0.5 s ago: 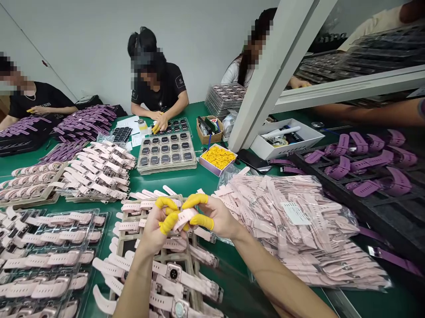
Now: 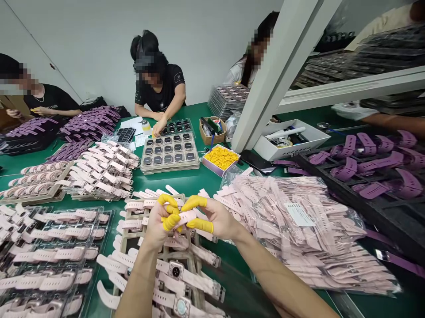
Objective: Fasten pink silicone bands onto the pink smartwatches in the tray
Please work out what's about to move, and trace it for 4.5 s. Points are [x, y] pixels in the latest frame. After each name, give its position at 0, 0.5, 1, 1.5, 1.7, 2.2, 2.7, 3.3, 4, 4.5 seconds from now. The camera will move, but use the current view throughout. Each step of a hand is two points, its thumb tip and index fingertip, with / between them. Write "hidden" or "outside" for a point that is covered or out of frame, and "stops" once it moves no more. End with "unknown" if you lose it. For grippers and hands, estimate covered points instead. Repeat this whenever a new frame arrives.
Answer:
pink smartwatch with band: [187, 217] [189, 217] [182, 215] [124, 241] [124, 245] stops
pink smartwatch with band: [176, 270] [176, 270] [176, 270] [176, 270] [176, 276] [199, 277] [208, 250] [192, 214] stops
left hand: [181, 216]/[174, 208] [188, 212]/[176, 209] [185, 219]/[178, 212] [122, 241]/[122, 237] [125, 241]/[128, 239] [125, 278]/[135, 284] [169, 232]/[177, 214] [177, 215]/[184, 195] stops
right hand: [188, 228]/[183, 214] [187, 225]/[182, 213] [185, 227]/[182, 202] [202, 282]/[205, 287] [204, 279]/[207, 290] [231, 305]/[211, 290] unknown

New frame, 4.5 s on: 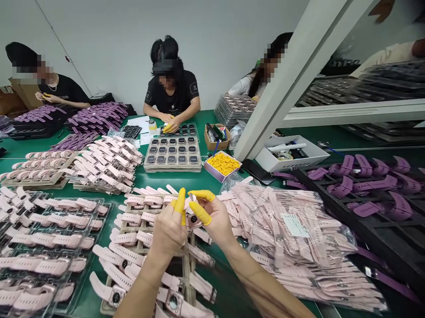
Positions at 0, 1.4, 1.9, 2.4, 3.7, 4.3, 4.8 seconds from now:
pink smartwatch with band: [191, 212] hidden hidden hidden [173, 208] [188, 205] [181, 203]

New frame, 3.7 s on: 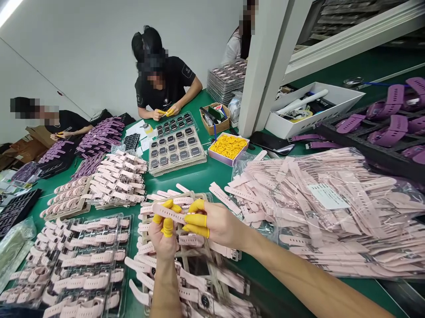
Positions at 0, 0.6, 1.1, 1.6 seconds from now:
pink smartwatch with band: [178, 216] [190, 210] [183, 210] [188, 212]
left hand: [168, 219]/[167, 204] [180, 219]/[179, 199] [167, 216]/[172, 204] [176, 215]/[181, 222]
right hand: [188, 227]/[185, 225] [193, 217]/[186, 205] [191, 216]/[181, 207] [191, 222]/[185, 210]

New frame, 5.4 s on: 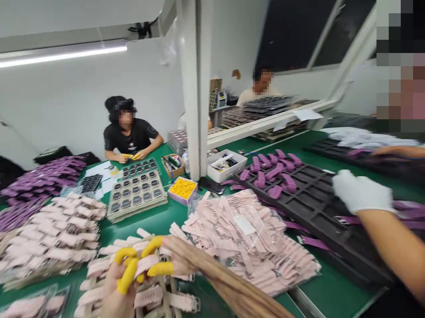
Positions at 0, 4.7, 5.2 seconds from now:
pink smartwatch with band: [146, 263] [153, 243] [143, 250]
right hand: [146, 281]/[141, 259] [138, 249]/[148, 231] unknown

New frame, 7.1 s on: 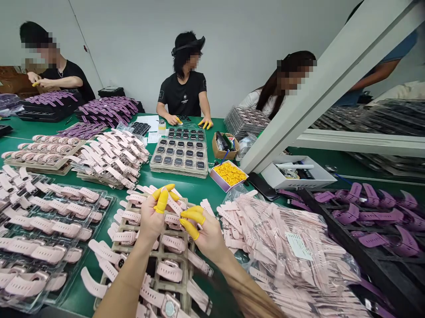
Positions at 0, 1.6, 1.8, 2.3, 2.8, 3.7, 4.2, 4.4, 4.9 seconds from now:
pink smartwatch with band: [173, 208] [186, 208] [191, 210] [192, 213] [192, 215] [197, 219] [191, 214] [194, 216] [187, 216]
right hand: [184, 221]/[180, 218] [200, 199]/[200, 186] [193, 216]/[191, 204] [194, 221]/[189, 208] [192, 224]/[186, 210] [204, 227]/[191, 211] [183, 220]/[182, 203] [181, 219]/[179, 203] [191, 226]/[188, 208]

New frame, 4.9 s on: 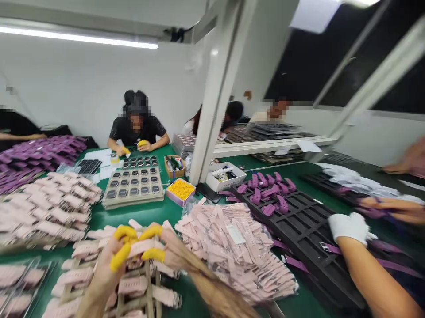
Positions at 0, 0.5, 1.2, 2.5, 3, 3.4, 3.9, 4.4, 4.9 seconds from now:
pink smartwatch with band: [139, 248] [108, 303] outside outside outside outside hidden hidden hidden
pink smartwatch with band: hidden hidden hidden [92, 313] [100, 279] [142, 249] [146, 244] [150, 244] [145, 241]
left hand: [139, 242]/[135, 237] [96, 297]/[110, 286] outside outside [15, 289]/[3, 306] [130, 230]/[132, 225] [134, 250]/[146, 229] [134, 254]/[144, 238] [134, 252]/[143, 240]
right hand: [139, 257]/[138, 239] [139, 274]/[133, 249] [142, 273]/[135, 264] outside [139, 283]/[124, 266] [150, 244]/[148, 244] [145, 241]/[144, 230] [145, 239]/[144, 229] [140, 241]/[142, 234]

